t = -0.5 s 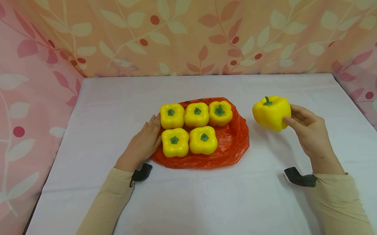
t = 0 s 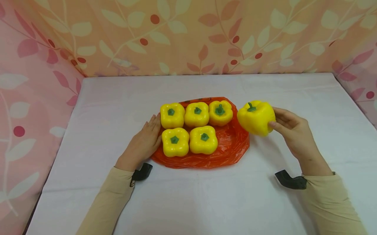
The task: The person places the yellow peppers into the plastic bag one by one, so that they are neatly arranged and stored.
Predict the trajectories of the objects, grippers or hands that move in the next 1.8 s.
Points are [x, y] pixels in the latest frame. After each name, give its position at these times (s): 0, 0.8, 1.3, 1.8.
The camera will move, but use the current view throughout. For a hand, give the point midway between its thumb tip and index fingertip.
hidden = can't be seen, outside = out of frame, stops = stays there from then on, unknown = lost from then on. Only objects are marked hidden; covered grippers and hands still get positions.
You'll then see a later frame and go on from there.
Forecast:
yellow bell pepper: [256, 118] [231, 129] [229, 129] [227, 134]
right hand: [269, 116] [243, 125] [239, 127] [235, 133]

